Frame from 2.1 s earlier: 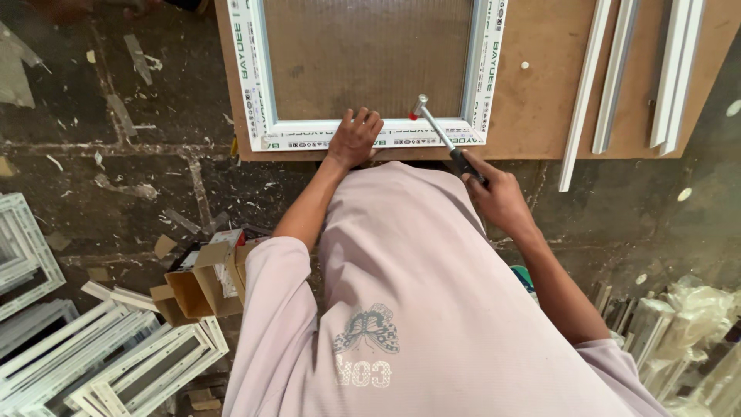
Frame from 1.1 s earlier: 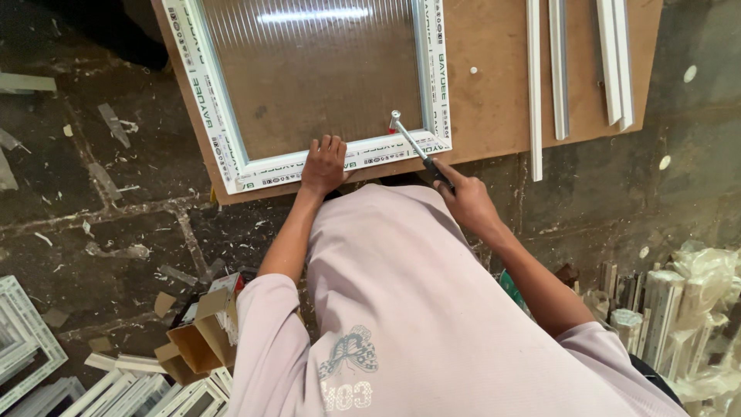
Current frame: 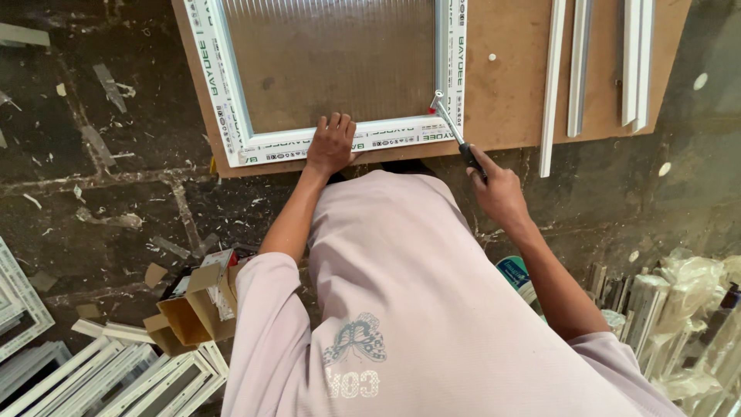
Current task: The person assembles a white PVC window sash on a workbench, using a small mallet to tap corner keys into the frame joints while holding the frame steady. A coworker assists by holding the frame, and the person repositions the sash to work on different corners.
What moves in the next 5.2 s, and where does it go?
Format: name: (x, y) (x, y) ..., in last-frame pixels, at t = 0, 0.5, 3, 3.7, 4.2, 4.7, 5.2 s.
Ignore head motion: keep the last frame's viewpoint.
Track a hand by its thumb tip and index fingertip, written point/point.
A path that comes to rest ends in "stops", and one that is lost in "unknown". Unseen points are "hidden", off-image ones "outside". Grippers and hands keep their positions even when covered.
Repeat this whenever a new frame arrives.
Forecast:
small red-tipped mallet with black grip: (457, 137) (468, 137) (447, 147) (408, 155) (379, 151) (323, 148) (288, 142)
white PVC window sash with ribbed pane: (333, 70) (333, 70) (333, 70) (333, 70) (333, 70) (305, 72) (295, 65)
right hand: (469, 171)/(473, 146) (478, 171)/(483, 148) (457, 185)/(460, 162) (430, 190)/(431, 159) (402, 188)/(402, 156) (355, 195)/(355, 162) (325, 196)/(326, 163)

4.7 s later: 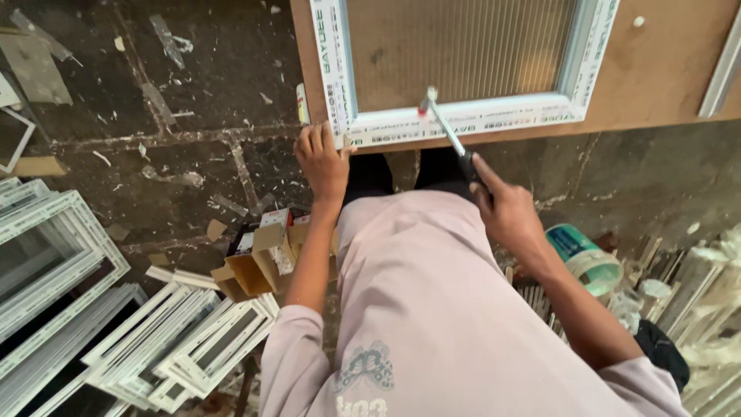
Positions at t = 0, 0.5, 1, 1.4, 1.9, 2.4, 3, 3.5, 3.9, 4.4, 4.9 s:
small red-tipped mallet with black grip: (453, 140) (422, 136) (533, 136) (605, 133) (662, 103) (693, 39) stops
white PVC window sash with ribbed pane: (459, 60) (461, 57) (456, 63) (467, 45) (477, 27) outside stops
long white PVC glazing strip: (722, 70) (722, 70) (722, 70) (722, 70) (722, 70) outside outside outside outside outside outside
left hand: (353, 148)/(326, 123) (353, 149)/(326, 124) (348, 149)/(321, 121) (418, 148)/(414, 122) (498, 124)/(494, 96) (490, 116)/(491, 101) (488, 129)/(494, 110) (545, 44)/(526, 35) outside outside outside
right hand: (472, 187)/(476, 152) (446, 190)/(448, 154) (528, 191)/(544, 161) (599, 183)/(615, 156) (661, 148)/(662, 121) (690, 61)/(721, 47) (639, 58)/(628, 73) (550, 77)/(537, 89) (503, 53)/(490, 71) (496, 41)/(491, 50) (491, 90)/(526, 62)

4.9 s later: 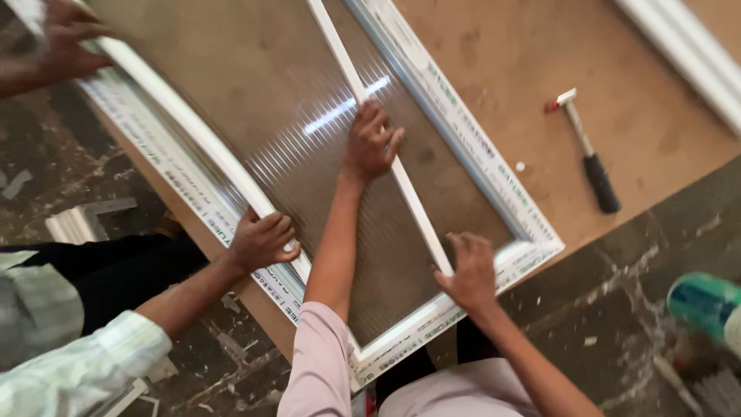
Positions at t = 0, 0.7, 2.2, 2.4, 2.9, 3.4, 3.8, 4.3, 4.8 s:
small red-tipped mallet with black grip: (586, 148) (586, 148) (586, 148) (586, 148) (586, 148) (579, 154) outside outside outside
long white PVC glazing strip: (376, 127) (397, 131) (404, 116) (410, 119) (406, 118) (395, 109) (392, 97) (367, 59) (372, 59)
left hand: (401, 132)/(392, 134) (386, 88)/(382, 87) (383, 65)/(368, 79) (375, 67)/(364, 75) (386, 52)/(332, 19) (444, 158)/(401, 144) (451, 159)/(407, 146) (461, 159)/(416, 144) (460, 157)/(419, 143)
right hand: (437, 268)/(452, 234) (463, 278)/(492, 203) (508, 249)/(520, 178) (510, 248)/(517, 179) (492, 238)/(508, 170) (563, 182)/(572, 164) (487, 32)/(490, 17) outside outside

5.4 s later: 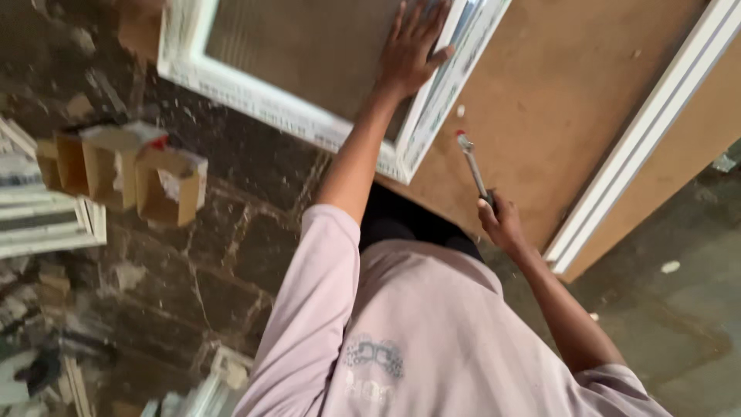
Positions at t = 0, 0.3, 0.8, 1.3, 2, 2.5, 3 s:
small red-tipped mallet with black grip: (478, 180) (439, 187) (428, 173) (428, 175) (608, 46) outside outside
long white PVC glazing strip: (431, 75) (430, 79) (433, 76) (439, 58) outside outside outside
left hand: (450, 51)/(444, 7) (429, 85)/(431, 55) (425, 96)/(425, 78) (422, 97)/(418, 79) outside outside outside
right hand: (478, 196)/(482, 201) (450, 199)/(456, 198) (447, 189)/(456, 191) (448, 186)/(457, 185) (589, 77)/(582, 86) outside outside

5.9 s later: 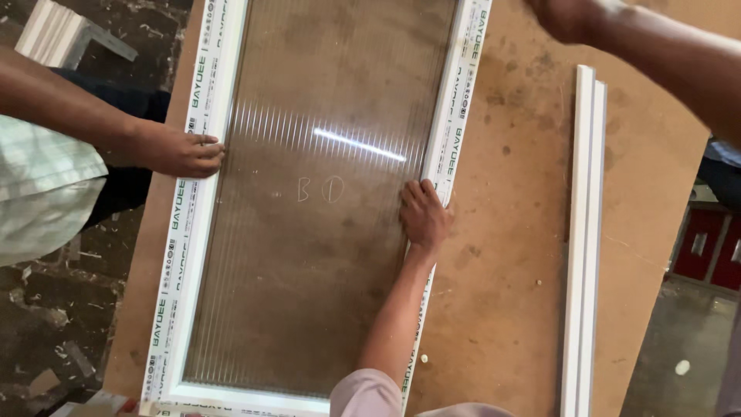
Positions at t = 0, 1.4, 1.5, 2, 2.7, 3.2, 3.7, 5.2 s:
small red-tipped mallet with black grip: hidden (442, 66) (482, 112) (471, 115) (466, 181) (447, 179) (461, 261) outside
left hand: (448, 195)/(426, 192) (449, 197)/(428, 192) (451, 196)/(429, 192) (452, 198)/(430, 191) (435, 266)/(409, 258) (419, 349)/(390, 328) (340, 381)/(317, 365) (386, 297)/(376, 274)

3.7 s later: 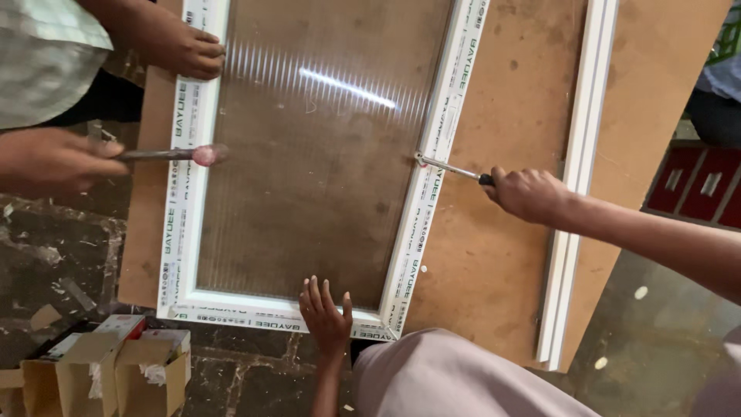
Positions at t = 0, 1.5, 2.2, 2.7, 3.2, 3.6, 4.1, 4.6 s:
small red-tipped mallet with black grip: (465, 173) (446, 336) (448, 364) (433, 343) (411, 319) (420, 288) (415, 282) (437, 312)
left hand: (345, 293)/(323, 280) (388, 217)/(378, 196) (370, 288)/(361, 263) (262, 182)/(232, 144) (321, 266)/(297, 236) (352, 289)/(323, 252) (348, 302)/(320, 249) (348, 303)/(332, 259)
right hand: (482, 184)/(501, 175) (450, 371)/(457, 366) (456, 395)/(462, 385) (432, 375)/(436, 372) (409, 350)/(413, 346) (423, 322)/(429, 317) (414, 313)/(418, 310) (428, 334)/(431, 336)

